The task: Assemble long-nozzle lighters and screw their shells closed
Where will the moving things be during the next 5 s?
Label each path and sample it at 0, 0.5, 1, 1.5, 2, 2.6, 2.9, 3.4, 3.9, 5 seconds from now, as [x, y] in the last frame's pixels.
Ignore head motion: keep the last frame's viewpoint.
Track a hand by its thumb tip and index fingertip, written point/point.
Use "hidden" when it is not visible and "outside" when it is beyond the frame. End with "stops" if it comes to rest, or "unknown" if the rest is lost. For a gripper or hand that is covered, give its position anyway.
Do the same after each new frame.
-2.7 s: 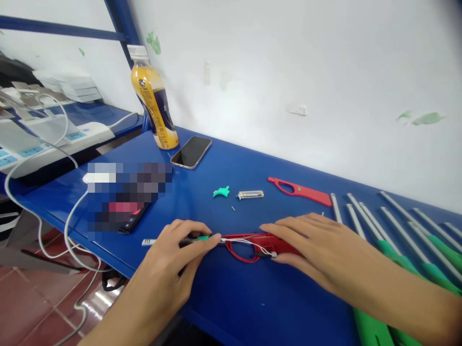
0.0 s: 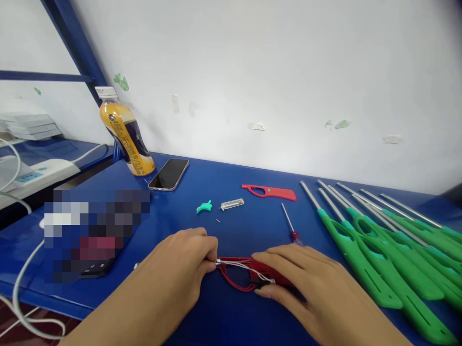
red lighter shell half (open inner side): [253, 270] [255, 270] [264, 272] [264, 272] [264, 272] [264, 272] [264, 272] [257, 270] stops
metal nozzle with green collar and wires: [217, 262] [219, 261] [221, 249] [210, 258] [225, 269] [200, 243] [198, 245] [200, 254] [200, 258] [216, 259]
right hand: [261, 280]/[251, 261] [269, 273]/[264, 273] [281, 265]/[275, 266] [294, 257]/[296, 234] [284, 277]/[262, 264] [295, 262]/[283, 248] [290, 262]/[275, 255] [275, 275]/[265, 275] [276, 273]/[264, 274] [276, 276]/[266, 277]

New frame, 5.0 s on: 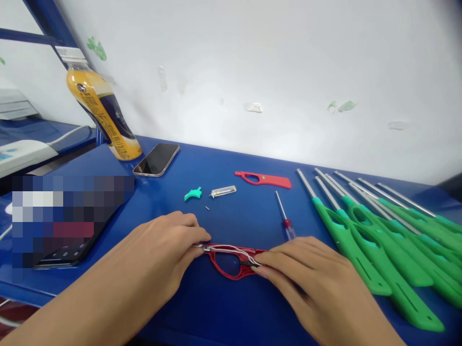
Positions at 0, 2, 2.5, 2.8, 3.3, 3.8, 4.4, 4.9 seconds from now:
red lighter shell half (open inner side): [246, 261] [252, 262] [251, 264] [251, 264] [251, 263] [253, 263] [254, 262] [239, 270]
metal nozzle with green collar and wires: [202, 248] [145, 243] [144, 244] [143, 244] [147, 244] [148, 244] [145, 243] [151, 240]
green plastic trigger: [193, 194] [236, 259] [237, 262] [238, 260] [241, 262] [243, 263] [241, 257] [243, 260]
right hand: [264, 265]/[255, 266] [263, 264]/[255, 267] [264, 266]/[253, 268] [266, 267]/[255, 266] [272, 267]/[257, 267] [279, 270]/[262, 274] [252, 271]/[248, 246] [250, 267]/[244, 249]

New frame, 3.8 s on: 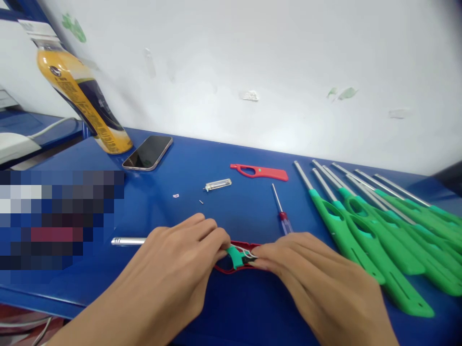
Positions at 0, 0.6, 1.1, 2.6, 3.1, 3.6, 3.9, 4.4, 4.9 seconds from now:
red lighter shell half (open inner side): [245, 258] [247, 256] [232, 264] [231, 260] [231, 259] [243, 257] [243, 258] [246, 259] [248, 258]
metal nozzle with green collar and wires: [135, 241] [133, 240] [139, 236] [210, 237] [200, 240] [204, 242] [203, 242] [142, 236] [148, 236]
left hand: [213, 243]/[224, 258] [197, 242]/[222, 248] [208, 242]/[228, 253] [205, 234]/[208, 244] [198, 235]/[207, 242] [191, 233]/[205, 253] [186, 236]/[204, 254] [212, 248]/[230, 261] [219, 254]/[231, 270]
right hand: [272, 263]/[255, 268] [245, 266]/[241, 241] [243, 261]/[238, 243] [242, 258]/[237, 243] [241, 258]/[236, 245] [255, 262]/[254, 264] [253, 263]/[254, 270] [254, 261]/[254, 267] [252, 267]/[254, 278]

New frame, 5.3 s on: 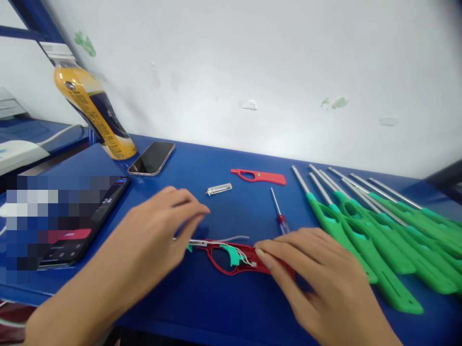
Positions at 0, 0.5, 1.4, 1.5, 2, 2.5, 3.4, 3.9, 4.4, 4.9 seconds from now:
red lighter shell half (open inner side): [247, 259] [257, 266] stops
clear gas tank: [219, 188] [219, 188] [280, 246] [275, 261] [284, 275] [279, 262] [260, 250] [261, 253] [258, 255] [261, 257]
left hand: [200, 213]/[210, 213] [179, 200]/[181, 201] [190, 199]/[193, 203] [202, 200]/[210, 199] [251, 233]/[255, 250] [257, 231]/[255, 249] [247, 232]/[244, 250] [252, 230]/[236, 250] [253, 229]/[235, 259] [253, 232]/[239, 268]
right hand: [265, 253]/[256, 254] [258, 209]/[237, 204] [276, 246]/[268, 234] [271, 265]/[266, 252] [278, 278]/[272, 262] [274, 259]/[264, 245] [273, 253]/[254, 237] [274, 254]/[254, 239] [270, 256]/[251, 241] [278, 257]/[255, 247]

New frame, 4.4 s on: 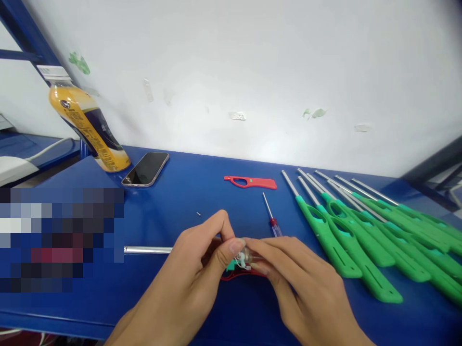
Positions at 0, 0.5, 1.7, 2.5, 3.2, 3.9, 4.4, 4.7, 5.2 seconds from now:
metal nozzle with green collar and wires: [162, 250] [162, 250] [162, 250] [165, 250] [167, 249] [168, 249] [176, 249] stops
clear gas tank: [249, 257] [252, 259] [262, 235] [259, 250] [258, 251] [259, 251] [258, 252] stops
left hand: [243, 232]/[229, 263] [244, 235]/[232, 271] [231, 236]/[235, 243] [232, 240]/[235, 253] [231, 241]/[237, 257] [232, 241]/[239, 256] [236, 242]/[240, 256] [237, 244]/[240, 259] [236, 245]/[240, 261]
right hand: [261, 258]/[243, 245] [270, 259]/[248, 250] [274, 242]/[256, 233] [262, 238]/[271, 271] [261, 240]/[272, 273] [263, 239]/[279, 274] [261, 242]/[270, 273] [263, 243]/[271, 276] [262, 244]/[273, 278]

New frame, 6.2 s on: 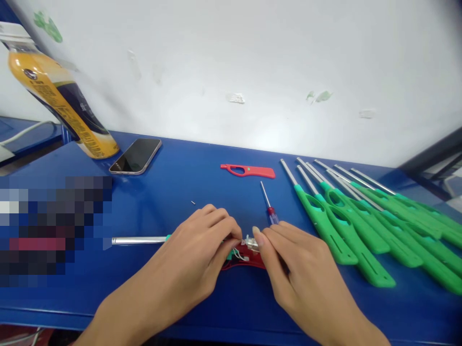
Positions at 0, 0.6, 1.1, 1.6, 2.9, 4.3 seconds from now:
metal nozzle with green collar and wires: [166, 239] [161, 240] [159, 240] [161, 240] [203, 240] [200, 240]
clear gas tank: [253, 244] [254, 243] [253, 242] [254, 243] [272, 242] [266, 253]
left hand: [233, 234]/[238, 250] [235, 232]/[240, 248] [234, 232]/[240, 246] [234, 229]/[243, 245] [213, 235]/[220, 242] [196, 234]/[202, 251]
right hand: [259, 236]/[263, 265] [259, 234]/[264, 265] [259, 234]/[265, 263] [260, 235]/[261, 264] [259, 242]/[257, 242] [260, 253]/[249, 252]

